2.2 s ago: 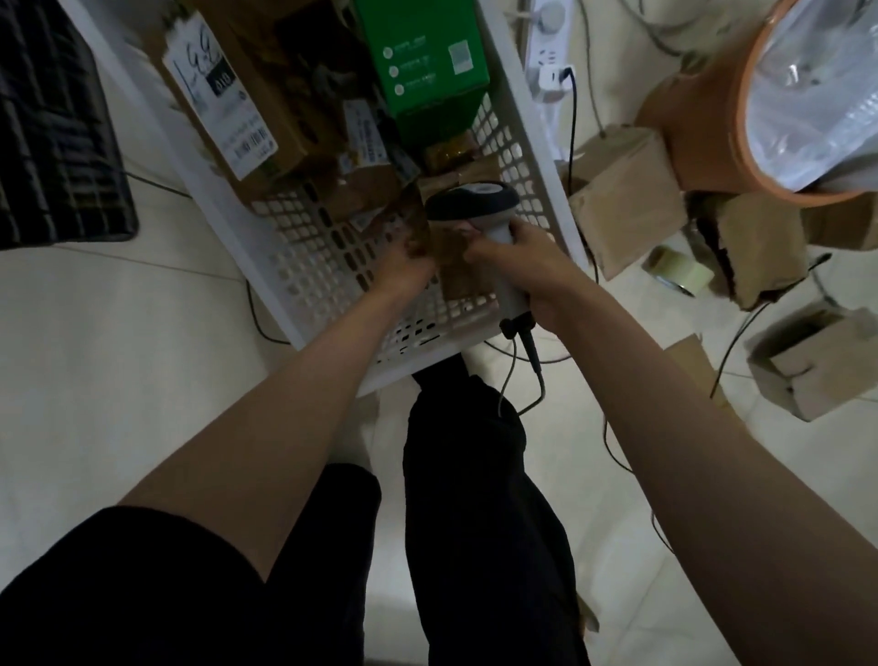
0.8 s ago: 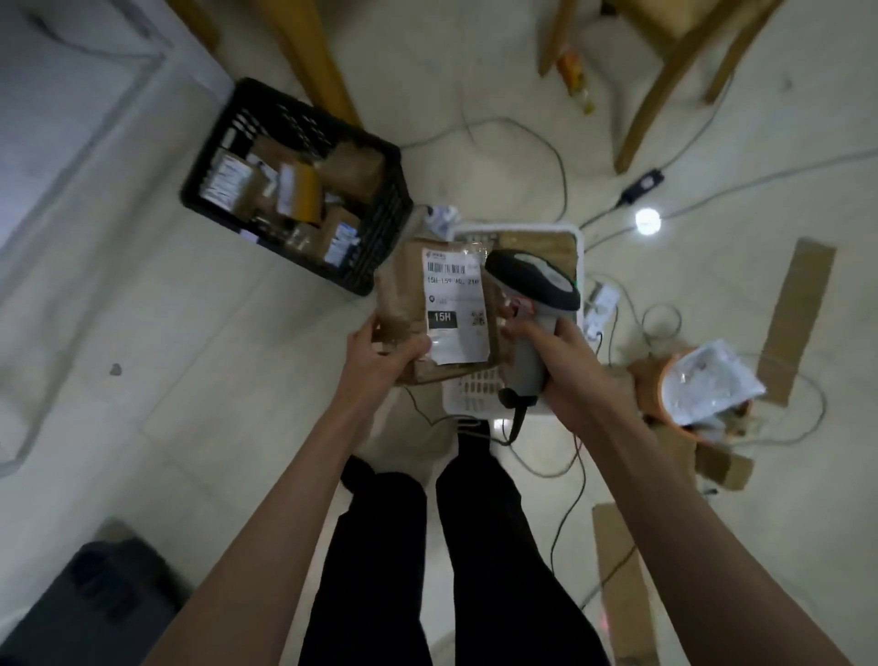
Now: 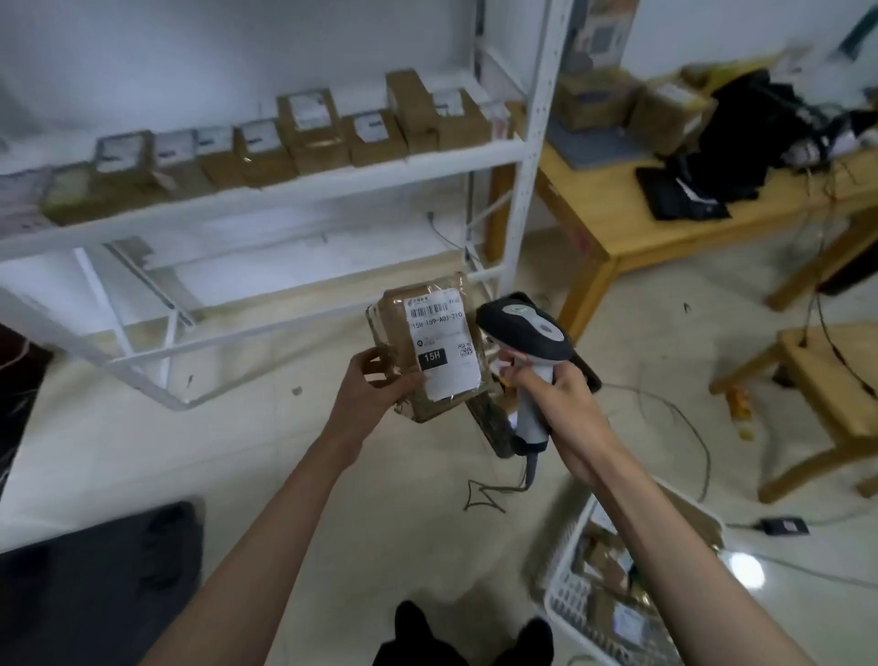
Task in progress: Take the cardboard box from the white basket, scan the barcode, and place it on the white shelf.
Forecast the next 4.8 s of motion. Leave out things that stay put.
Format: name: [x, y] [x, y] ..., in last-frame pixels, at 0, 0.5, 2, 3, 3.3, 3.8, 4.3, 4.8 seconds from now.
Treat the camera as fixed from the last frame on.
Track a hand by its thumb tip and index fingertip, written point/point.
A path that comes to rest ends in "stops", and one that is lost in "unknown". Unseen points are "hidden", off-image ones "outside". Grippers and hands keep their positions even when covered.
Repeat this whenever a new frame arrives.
black and gray barcode scanner: [530, 357] [414, 272] outside outside outside outside outside outside
cardboard box with 15H label: [432, 349] [314, 238] outside outside outside outside outside outside
left hand: [420, 376]/[389, 350] [328, 281]/[274, 247] outside outside outside outside outside outside
right hand: [508, 372]/[501, 358] [393, 285]/[380, 275] outside outside outside outside outside outside

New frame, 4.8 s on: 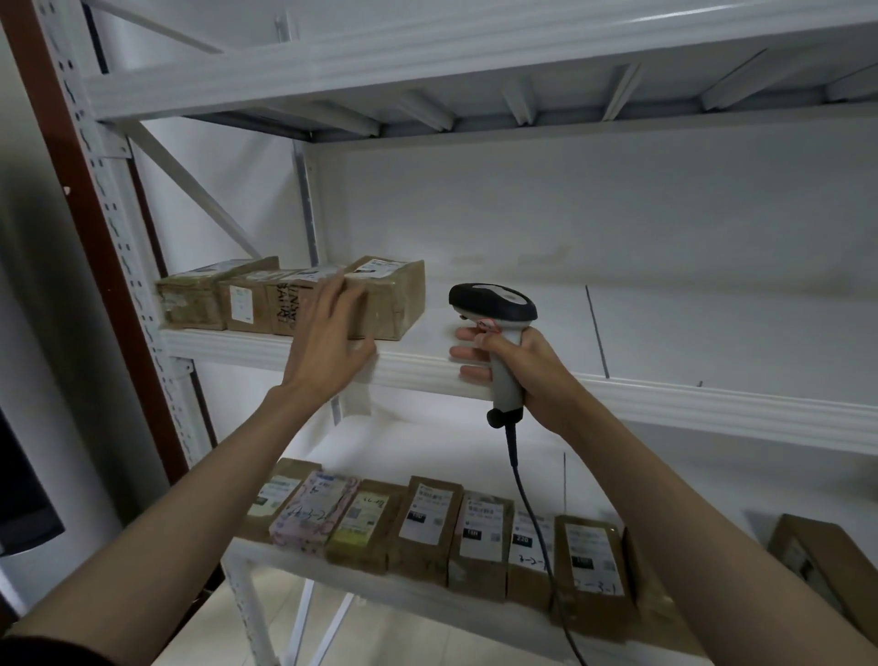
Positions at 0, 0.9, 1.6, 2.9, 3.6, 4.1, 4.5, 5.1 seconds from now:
black and gray barcode scanner: [499, 336] [772, 587] hidden hidden hidden hidden hidden hidden
left hand: [368, 342]/[361, 288] [547, 570]/[551, 547] outside unknown
right hand: [472, 339]/[463, 323] [734, 595]/[712, 565] unknown

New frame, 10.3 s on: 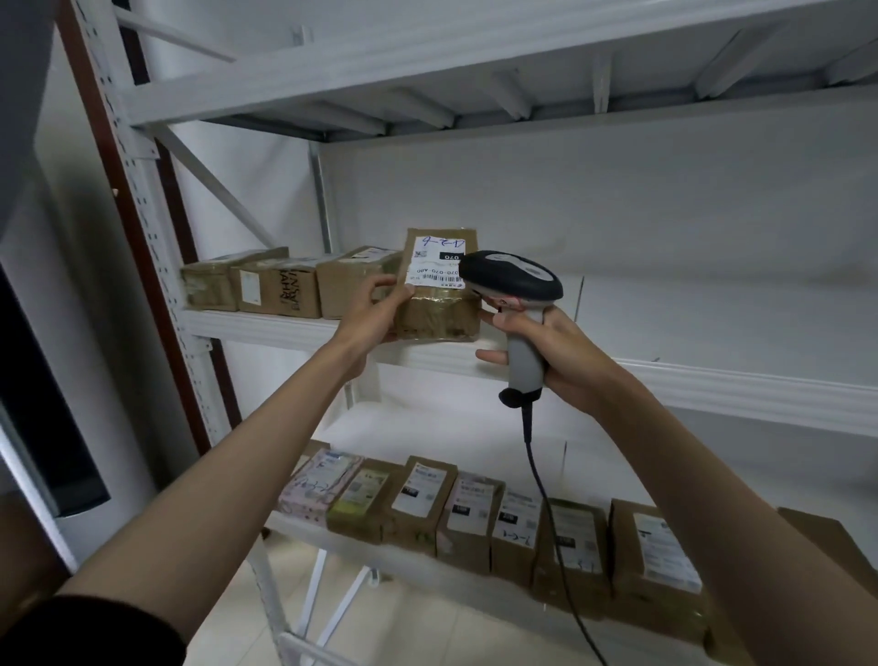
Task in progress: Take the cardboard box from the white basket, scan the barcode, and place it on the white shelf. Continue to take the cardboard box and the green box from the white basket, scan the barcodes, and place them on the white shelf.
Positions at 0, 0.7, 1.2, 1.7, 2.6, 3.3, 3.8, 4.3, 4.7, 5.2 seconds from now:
black and gray barcode scanner: [519, 309] [475, 298] [481, 318] [569, 489] hidden hidden hidden hidden hidden hidden
cardboard box marked 4-2-6 in blue: [439, 283] [418, 296] [425, 294] stops
left hand: [411, 283]/[402, 276] [405, 303]/[374, 289] [395, 330]/[371, 324] [441, 466]/[433, 451] unknown
right hand: [491, 320]/[487, 290] [451, 303]/[449, 292] [455, 326]/[454, 309] [528, 486]/[527, 462] unknown

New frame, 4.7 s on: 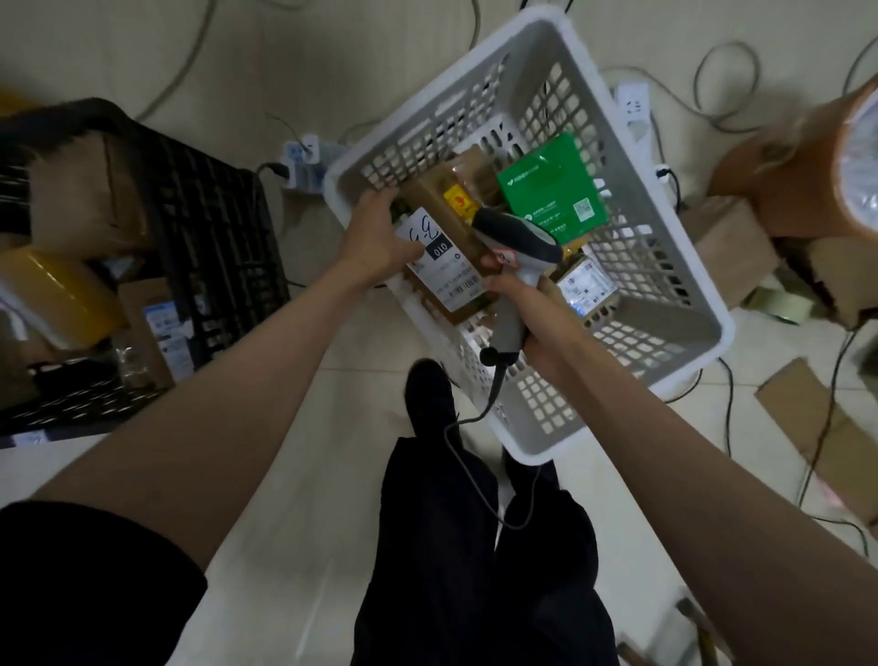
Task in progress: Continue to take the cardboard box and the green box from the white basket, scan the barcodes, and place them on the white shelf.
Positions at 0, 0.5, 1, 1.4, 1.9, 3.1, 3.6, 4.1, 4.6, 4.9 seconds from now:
black and gray barcode scanner: [514, 271] [762, 383] hidden hidden hidden hidden hidden hidden hidden hidden
cardboard box marked 3-3-1 with yellow sticker: [444, 247] [459, 338] hidden hidden hidden hidden hidden hidden hidden hidden
left hand: [420, 248]/[409, 198] [379, 391]/[310, 327] unknown
right hand: [485, 287]/[490, 271] [663, 442]/[637, 367] unknown

